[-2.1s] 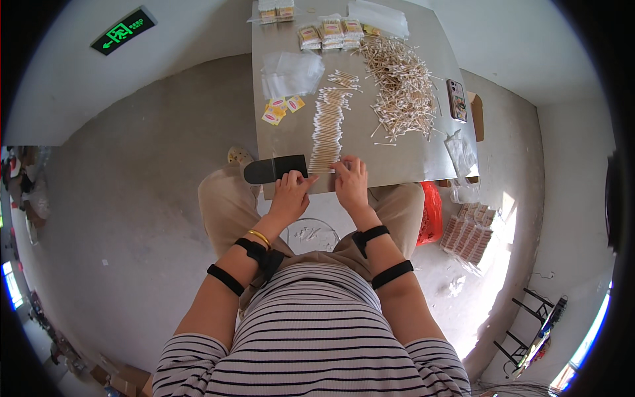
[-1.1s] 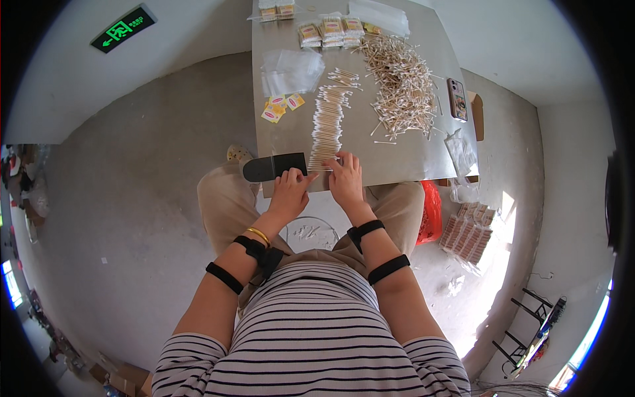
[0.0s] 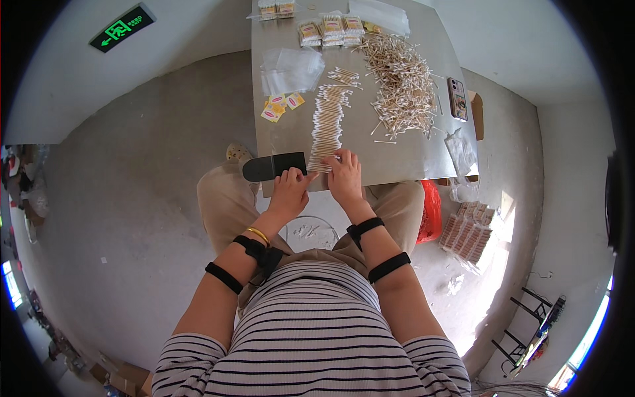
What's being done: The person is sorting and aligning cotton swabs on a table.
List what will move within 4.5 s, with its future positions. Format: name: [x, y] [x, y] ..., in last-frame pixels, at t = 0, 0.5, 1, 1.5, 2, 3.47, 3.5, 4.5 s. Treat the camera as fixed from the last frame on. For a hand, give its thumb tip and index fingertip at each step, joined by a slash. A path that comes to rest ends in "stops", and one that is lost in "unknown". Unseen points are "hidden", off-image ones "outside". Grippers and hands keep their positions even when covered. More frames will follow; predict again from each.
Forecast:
single cotton swab: hidden hidden hidden hidden hidden [321, 148] [321, 148] [341, 174]
right hand: [332, 172]/[325, 163] [332, 168]/[324, 159] [331, 167]/[324, 157] [333, 164]/[326, 154] [332, 160]/[325, 152] [330, 153]/[329, 150] [330, 153]/[328, 150] [353, 186]/[364, 182]

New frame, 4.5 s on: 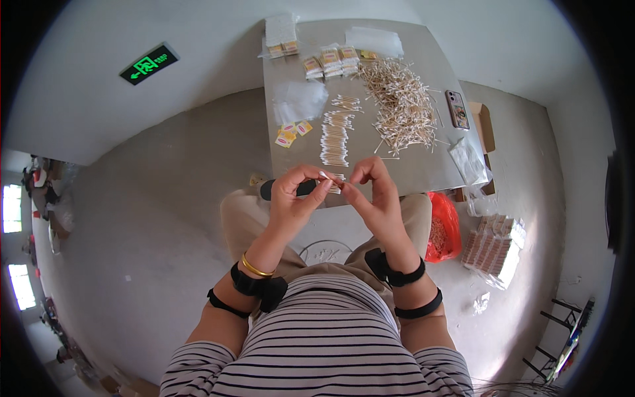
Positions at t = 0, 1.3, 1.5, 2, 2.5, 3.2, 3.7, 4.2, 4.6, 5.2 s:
left hand: [329, 184]/[328, 181] [322, 190]/[324, 183] [315, 184]/[316, 178] [321, 197]/[313, 173] unknown
right hand: [344, 189]/[353, 185] [454, 233]/[460, 225] [381, 210]/[385, 196] [326, 207]/[342, 176] [334, 198]/[352, 169] [324, 203]/[338, 176] [319, 203]/[335, 175] unknown

